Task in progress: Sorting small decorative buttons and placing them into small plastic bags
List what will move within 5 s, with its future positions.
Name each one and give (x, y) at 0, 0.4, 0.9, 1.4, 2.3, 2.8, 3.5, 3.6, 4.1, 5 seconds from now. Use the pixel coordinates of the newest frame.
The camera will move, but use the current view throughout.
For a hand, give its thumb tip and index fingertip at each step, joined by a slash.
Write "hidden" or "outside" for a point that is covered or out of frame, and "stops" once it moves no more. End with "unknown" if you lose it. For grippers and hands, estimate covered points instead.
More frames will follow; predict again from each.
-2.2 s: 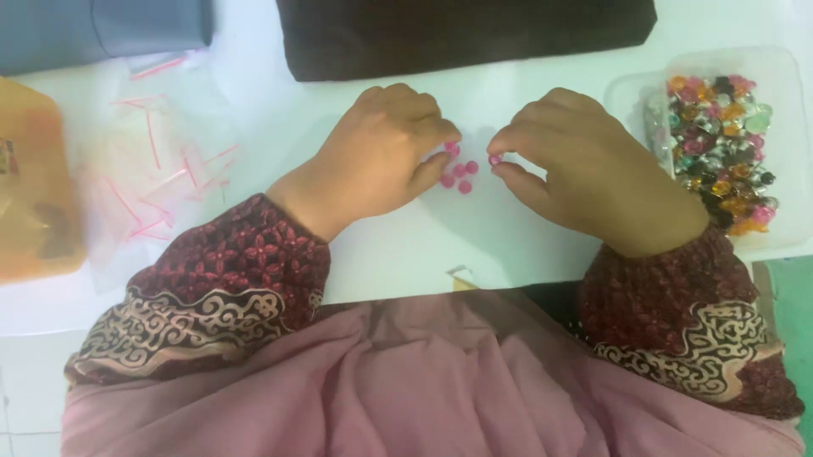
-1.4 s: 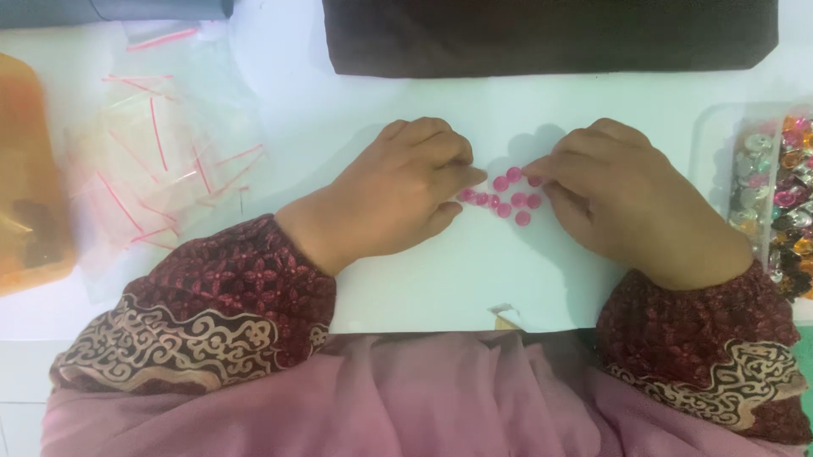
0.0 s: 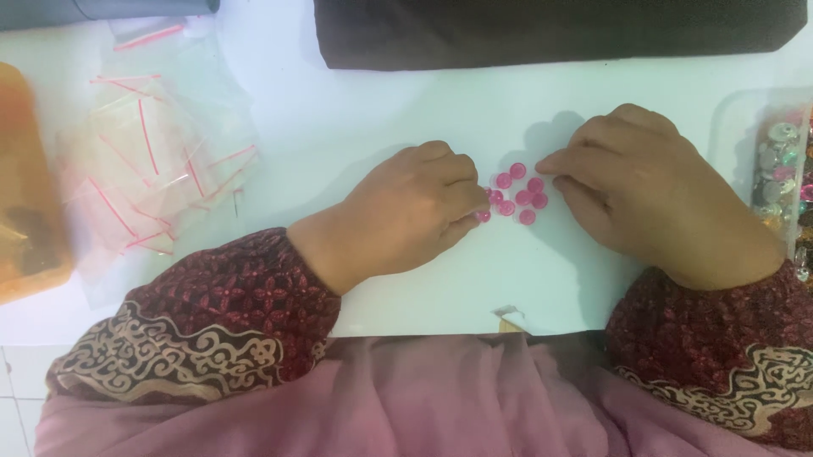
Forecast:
left hand: (485, 211)/(471, 209) (493, 210)/(469, 214) (487, 199)/(465, 217) (413, 297)/(414, 288) (429, 400)/(445, 372) (518, 396)/(549, 380) outside outside/(805, 291) (703, 314)/(778, 268) (391, 360)/(396, 318)
right hand: (556, 177)/(543, 174) (548, 182)/(540, 186) (556, 173)/(538, 176) (522, 239)/(515, 242) (468, 424)/(462, 416) outside outside outside (805, 290)/outside (382, 255)/(383, 252)

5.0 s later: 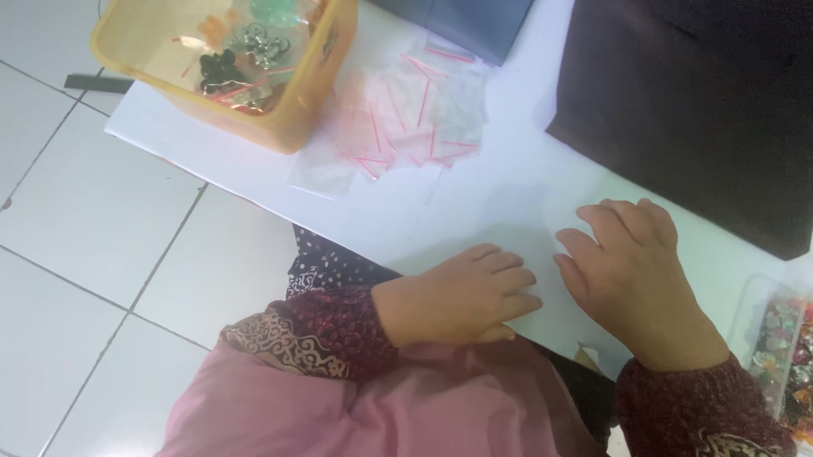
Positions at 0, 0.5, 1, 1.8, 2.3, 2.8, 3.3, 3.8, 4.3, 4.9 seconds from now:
small clear zip bag: hidden (411, 144) (419, 144) outside outside outside outside outside outside outside
left hand: (508, 337)/(536, 302) (410, 230)/(412, 178) (417, 218)/(421, 171) outside outside outside outside outside outside outside
right hand: (563, 249)/(568, 246) (440, 133)/(414, 113) (444, 125)/(438, 134) outside outside outside outside outside outside outside

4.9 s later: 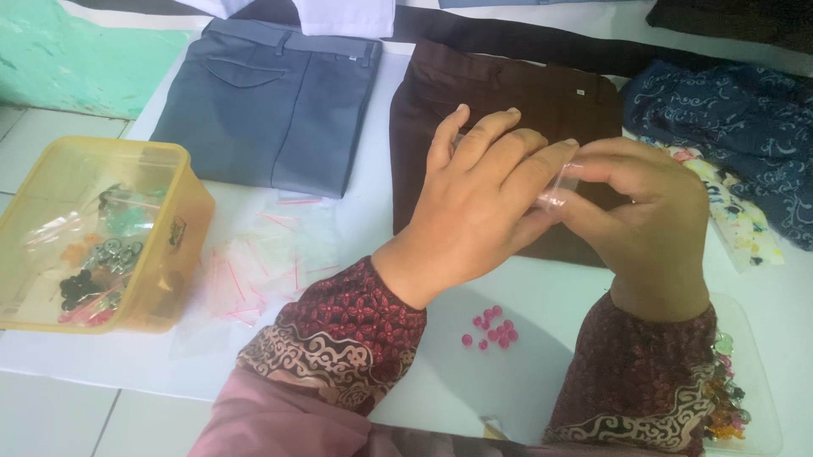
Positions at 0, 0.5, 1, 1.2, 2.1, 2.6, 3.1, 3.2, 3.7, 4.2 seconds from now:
small clear zip bag: (554, 185) (551, 204) (437, 268) (441, 281) (448, 299) (448, 268) (443, 253) (449, 270) (446, 266) (435, 241)
pink button: (478, 321) (478, 321) (478, 321) (478, 321) hidden hidden (502, 268) (515, 267) hidden hidden
left hand: (563, 188)/(570, 147) (558, 200)/(560, 167) (453, 289)/(450, 246) (458, 306)/(457, 261) (466, 321)/(471, 282) (467, 295)/(466, 244) (460, 280)/(456, 231) (466, 296)/(465, 245) (464, 291)/(459, 239) (451, 267)/(447, 224)
right hand: (546, 190)/(563, 176) (550, 200)/(563, 193) (501, 310)/(495, 311) (504, 320)/(486, 322) (475, 297)/(473, 288) (481, 327)/(480, 329) (495, 271)/(498, 269) (505, 264)/(513, 266) (502, 271)/(503, 262) (480, 350)/(472, 349)

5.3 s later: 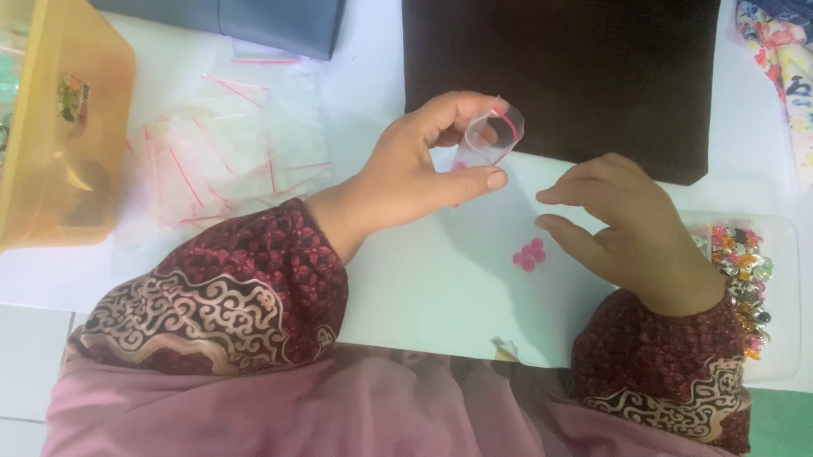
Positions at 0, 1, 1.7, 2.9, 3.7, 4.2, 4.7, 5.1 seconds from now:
small clear zip bag: (486, 141) (492, 166) (475, 150) (478, 147) (484, 194) (473, 141) (483, 143) (477, 167)
pink button: (518, 259) (518, 259) (518, 259) (518, 259) (518, 259) (518, 259) (517, 261) (527, 222)
pink button: (528, 264) (528, 264) (528, 264) (528, 264) (528, 264) (528, 264) (526, 263) (533, 224)
pink button: (539, 255) (539, 255) (539, 255) (539, 255) (572, 198) hidden hidden hidden
left hand: (504, 194)/(512, 125) (504, 210)/(513, 139) (493, 185)/(496, 123) (492, 183)/(494, 118) (499, 231)/(510, 169) (489, 181)/(492, 116) (492, 181)/(496, 112) (495, 201)/(503, 139)
right hand: (539, 224)/(540, 203) (525, 251)/(539, 266) (550, 216)/(556, 198) (554, 226)/(557, 202) (561, 194)/(563, 197) (536, 223)/(547, 214) (523, 264)/(539, 274) (530, 230)/(529, 227)

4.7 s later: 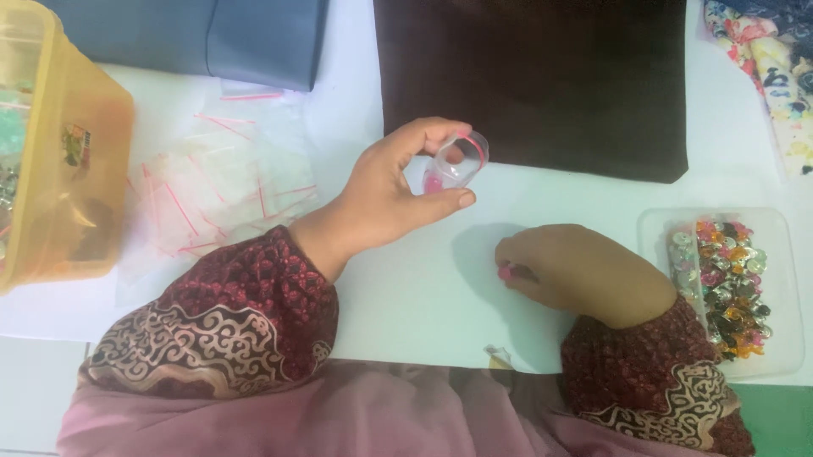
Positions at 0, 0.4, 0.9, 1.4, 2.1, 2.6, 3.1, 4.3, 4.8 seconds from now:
small clear zip bag: (455, 163) (454, 185) (470, 211) (628, 97) (590, 47) (597, 69) (626, 91) outside (588, 4)
pink button: (504, 272) (508, 233) hidden hidden hidden hidden hidden hidden hidden
pink button: (513, 273) (513, 235) hidden hidden hidden hidden hidden hidden hidden
left hand: (466, 197)/(464, 132) (473, 216)/(475, 156) (484, 244)/(493, 191) (662, 176)/(720, 66) (632, 112)/(667, 9) (628, 29)/outside (632, 4)/outside outside outside
right hand: (511, 274)/(528, 283) (513, 241)/(512, 238) (515, 215)/(517, 203) (737, 58)/(720, 73) (643, 80)/(644, 61) (701, 37)/(686, 41) (766, 10)/(779, 25) (620, 51)/outside (533, 112)/outside

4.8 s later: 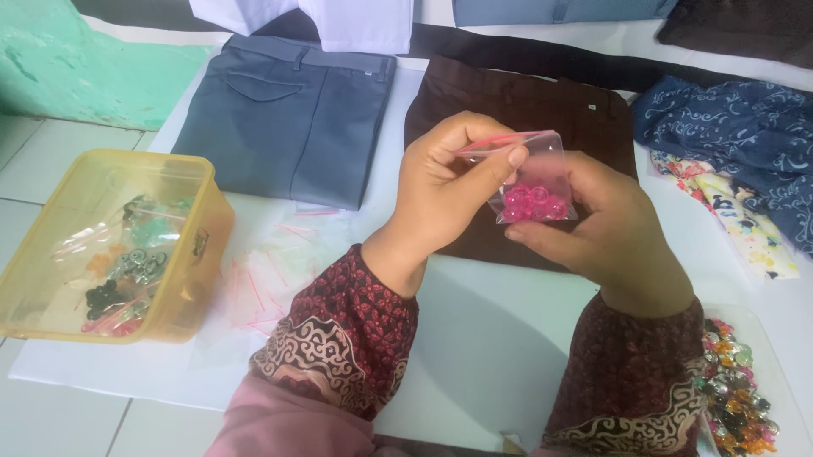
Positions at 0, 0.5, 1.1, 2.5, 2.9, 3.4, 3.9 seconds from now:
small clear zip bag: (527, 179) (548, 142) (556, 146) (590, 144) (594, 144) (590, 149) (582, 165)
left hand: (521, 152)/(517, 156) (506, 142)/(505, 132) (511, 144)/(512, 135) (549, 192)/(535, 152) (541, 177)/(537, 165) (545, 182)/(549, 170) (553, 189)/(557, 175)
right hand: (509, 230)/(514, 172) (573, 171)/(583, 154) (587, 164)/(607, 138) (561, 157)/(581, 141) (602, 144)/(605, 136) (598, 150)/(603, 146) (586, 151)/(588, 145)

